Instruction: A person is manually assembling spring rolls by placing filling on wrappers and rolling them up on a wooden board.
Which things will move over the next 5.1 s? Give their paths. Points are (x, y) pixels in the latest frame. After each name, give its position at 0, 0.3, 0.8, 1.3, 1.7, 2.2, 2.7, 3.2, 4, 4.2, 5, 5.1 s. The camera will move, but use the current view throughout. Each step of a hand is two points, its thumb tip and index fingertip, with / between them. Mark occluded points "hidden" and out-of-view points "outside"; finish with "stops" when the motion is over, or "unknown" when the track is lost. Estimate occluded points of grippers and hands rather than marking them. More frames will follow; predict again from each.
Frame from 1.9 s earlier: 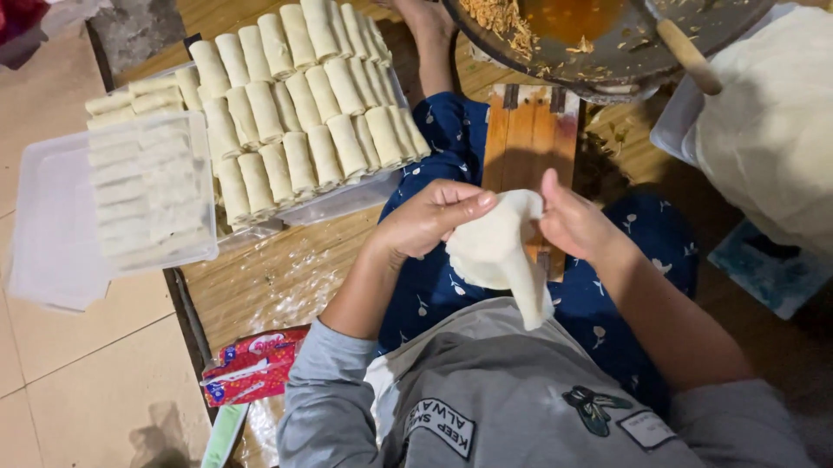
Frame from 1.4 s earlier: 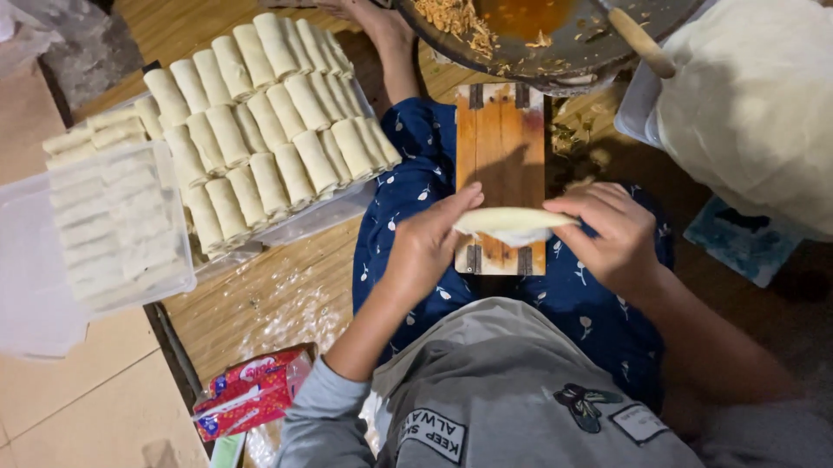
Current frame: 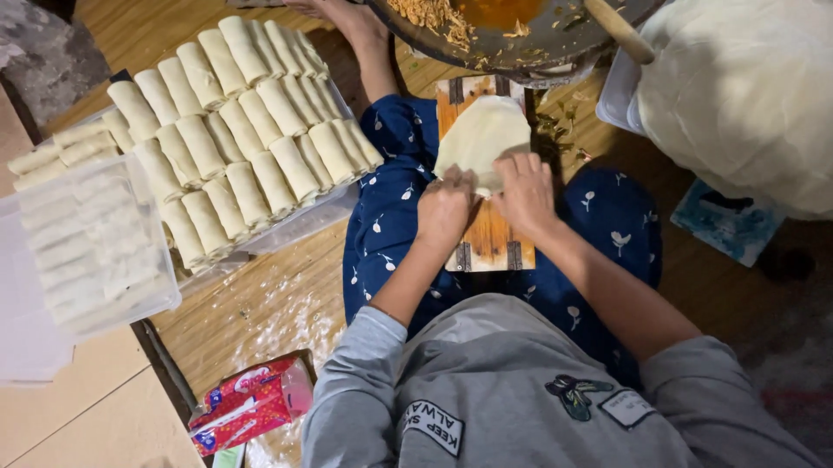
spring roll wrapper: (484, 140) (484, 147) (494, 165) (497, 117) (482, 149) (484, 166) (480, 155) stops
left hand: (476, 201)/(470, 178) (462, 178)/(468, 162) (467, 176)/(466, 171) (468, 128)/(471, 106) (457, 190)/(459, 172) (478, 225)/(462, 188) (458, 197)/(440, 161) (443, 181)/(431, 150) stops
right hand: (494, 197)/(497, 169) (516, 180)/(509, 173) (536, 169)/(526, 156) (534, 131)/(528, 120) (524, 176)/(514, 168) (519, 218)/(513, 183) (476, 35)/(466, 29) (440, 4)/(444, 5) (466, 9)/(450, 9) (455, 28)/(435, 18) (456, 15)/(450, 16) (458, 14)/(454, 10)

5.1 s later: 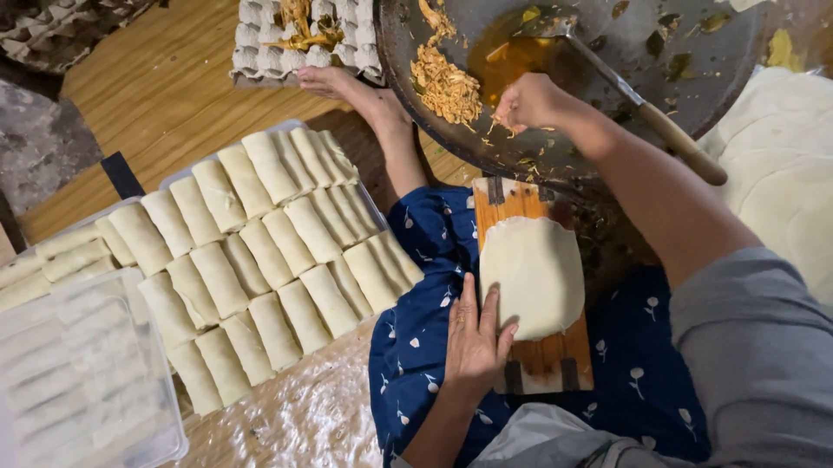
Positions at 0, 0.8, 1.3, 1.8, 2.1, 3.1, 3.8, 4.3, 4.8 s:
pinch of shredded filling: (508, 127) (506, 167) (530, 304) (538, 300) (531, 296) (547, 301) (546, 301) (545, 305) (543, 308)
left hand: (514, 324)/(495, 286) (525, 341)/(505, 304) (515, 334)/(507, 318) (529, 314)/(526, 315) (533, 309)/(526, 311) (527, 308)/(530, 298) (528, 319)/(532, 289) (534, 321)/(530, 293) (544, 347)/(545, 351)
right hand: (504, 124)/(499, 119) (513, 173)/(500, 157) (544, 314)/(529, 296) (553, 300)/(549, 302) (541, 301)/(544, 302) (554, 311)/(546, 292) (565, 319)/(545, 281) (550, 323)/(545, 296) (562, 318)/(561, 315)

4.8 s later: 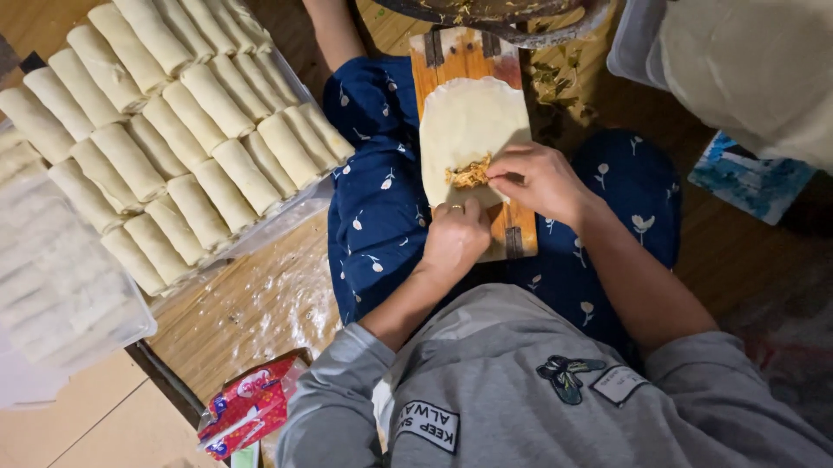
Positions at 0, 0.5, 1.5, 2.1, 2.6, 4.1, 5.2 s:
spring roll wrapper: (474, 140) (473, 134) (470, 127) (471, 132) (450, 134) (456, 120) (467, 126)
left hand: (475, 214)/(477, 220) (466, 190)/(462, 187) (483, 191)/(486, 159) (486, 195)/(502, 171) (480, 200)/(486, 165) (465, 178)/(459, 175) (483, 180)/(469, 163)
right hand: (490, 182)/(489, 179) (492, 179)/(489, 176) (493, 162)/(491, 149) (508, 222)/(512, 187) (485, 239)/(514, 186) (440, 140)/(445, 114) (485, 148)/(479, 141)

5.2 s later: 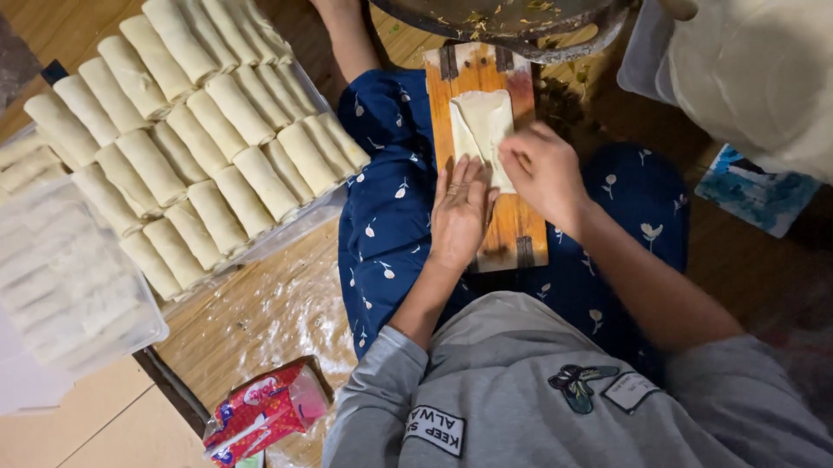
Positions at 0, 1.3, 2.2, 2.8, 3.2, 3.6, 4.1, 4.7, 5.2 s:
spring roll wrapper: (483, 137) (482, 133) (482, 111) (483, 94) (479, 124) (481, 178) (480, 191) (476, 202) (455, 222)
left hand: (499, 189)/(485, 172) (474, 174)/(466, 153) (465, 126)/(459, 117) (471, 124)/(467, 86) (465, 121)/(460, 100) (460, 181)/(444, 145) (465, 186)/(465, 167) (469, 217)/(470, 188) (450, 242)/(437, 197)
right hand: (502, 157)/(496, 151) (503, 172)/(505, 147) (502, 127)/(507, 113) (500, 126)/(489, 85) (494, 126)/(491, 111) (492, 190)/(504, 149) (490, 198)/(485, 180) (482, 219)/(478, 190) (460, 252)/(456, 214)

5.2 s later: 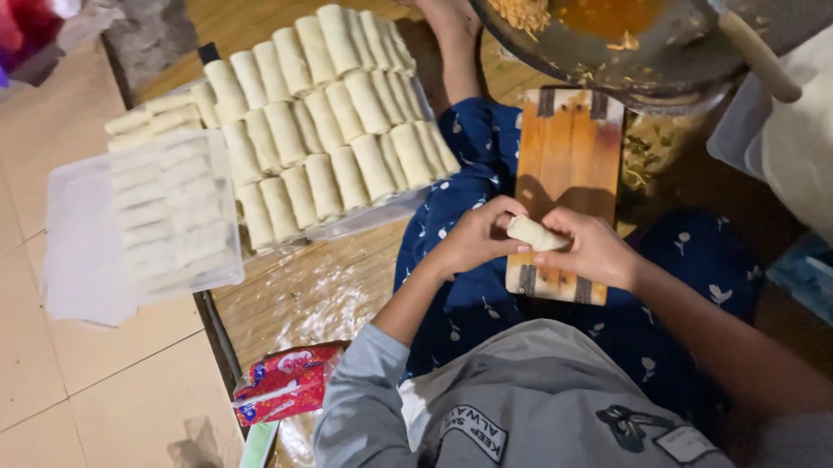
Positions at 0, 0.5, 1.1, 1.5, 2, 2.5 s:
spring roll wrapper: (536, 235) (330, 145) (302, 116) hidden hidden hidden
left hand: (529, 251)/(525, 209) (329, 245)/(309, 221) (335, 276)/(330, 259) (385, 270)/(383, 258) (555, 256)/(557, 246) (551, 237)/(551, 226)
right hand: (534, 263)/(537, 229) (326, 155)/(342, 138) (291, 121)/(308, 105) (321, 138)/(328, 134) outside outside

